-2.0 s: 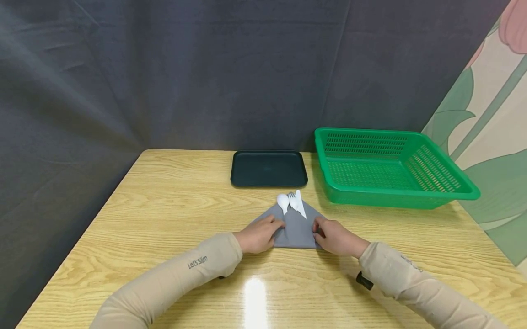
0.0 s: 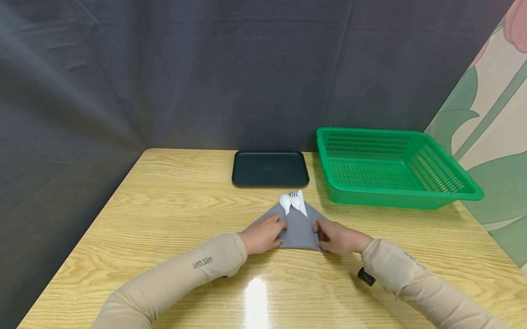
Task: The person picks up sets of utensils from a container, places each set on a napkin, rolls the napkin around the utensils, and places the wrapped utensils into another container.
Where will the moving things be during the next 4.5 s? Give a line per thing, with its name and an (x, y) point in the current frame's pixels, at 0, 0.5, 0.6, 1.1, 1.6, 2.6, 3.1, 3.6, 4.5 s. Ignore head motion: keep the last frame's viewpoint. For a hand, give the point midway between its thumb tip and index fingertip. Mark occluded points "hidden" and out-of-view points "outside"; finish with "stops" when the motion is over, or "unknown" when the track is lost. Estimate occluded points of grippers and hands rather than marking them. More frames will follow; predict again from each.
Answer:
left hand: (291, 236) (290, 235) (290, 236) (292, 235) (305, 235) stops
right hand: (321, 239) (322, 239) (322, 239) (321, 238) (321, 238) (323, 237) (331, 234) (330, 235) (320, 229)

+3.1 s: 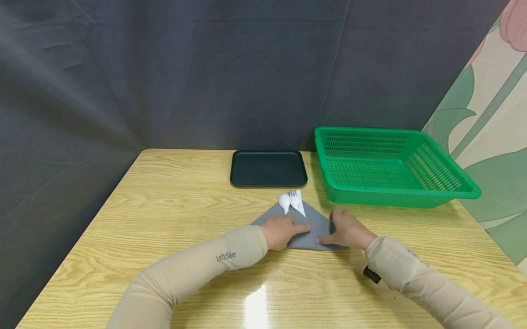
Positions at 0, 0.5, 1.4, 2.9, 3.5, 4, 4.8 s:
left hand: (307, 235) (307, 234) (307, 235) (298, 235) (291, 234) (285, 234) (286, 240)
right hand: (330, 233) (328, 234) (318, 229) (306, 225) (307, 235) (304, 237) (302, 238)

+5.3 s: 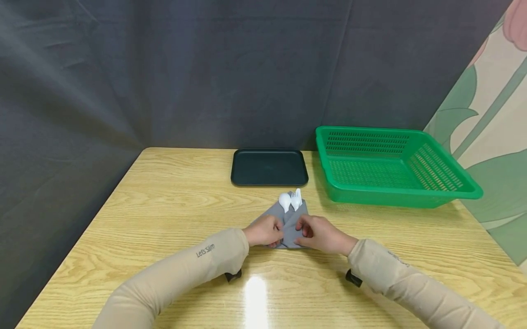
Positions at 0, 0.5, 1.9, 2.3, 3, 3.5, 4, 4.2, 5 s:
gray cloth napkin: (290, 228) (291, 228) (291, 228) (290, 227) (289, 226) (279, 228) stops
left hand: (287, 236) (289, 234) (293, 237) (291, 241) (288, 242) (266, 223) (256, 230) (253, 230) (259, 222)
right hand: (303, 237) (303, 233) (296, 236) stops

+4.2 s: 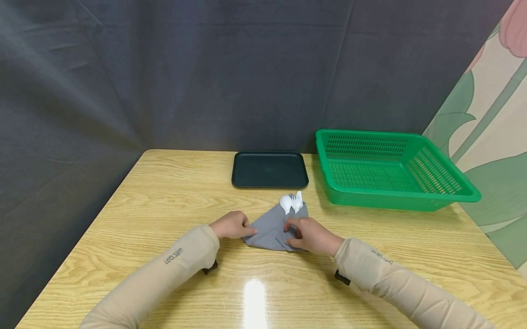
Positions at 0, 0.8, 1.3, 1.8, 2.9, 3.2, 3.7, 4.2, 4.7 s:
gray cloth napkin: (279, 229) (280, 229) (284, 227) (290, 227) (292, 230) (294, 230) (295, 232) stops
left hand: (254, 232) (260, 223) (269, 220) (283, 217) (293, 216) (298, 217) (307, 220) (312, 222) (314, 223)
right hand: (293, 239) (293, 238) (292, 238) (293, 238) (296, 231) (299, 229) (301, 231) unknown

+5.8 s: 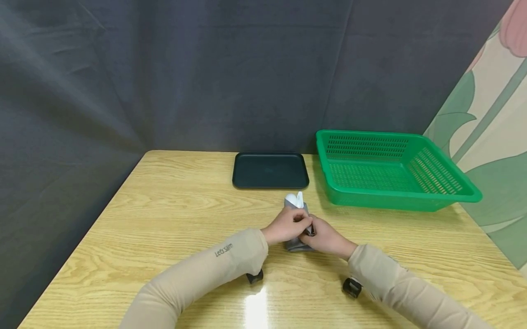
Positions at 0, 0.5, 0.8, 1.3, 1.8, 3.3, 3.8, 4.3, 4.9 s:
left hand: (316, 224) (298, 227) (301, 232) (303, 234) (303, 234) (313, 234) (314, 236) (314, 236) (310, 230)
right hand: (303, 227) (306, 227) (306, 226) (306, 224) (313, 226) (328, 236) (316, 234) stops

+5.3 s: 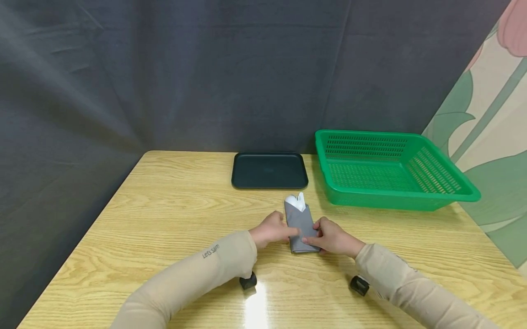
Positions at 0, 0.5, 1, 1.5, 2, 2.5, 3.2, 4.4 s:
gray cloth napkin: (302, 228) (302, 227) (298, 222) (295, 209) (295, 209) (294, 208) (295, 207) (296, 200)
white plastic utensil set: (296, 202) (297, 198) (296, 190) (293, 177) (293, 177) (292, 177) (296, 176) (299, 167)
left hand: (297, 224) (302, 232) (300, 223) (300, 213) (303, 207) (301, 207) (302, 205) (302, 213)
right hand: (314, 236) (314, 237) (312, 233) (312, 219) (311, 218) (306, 220) (304, 219) (308, 214)

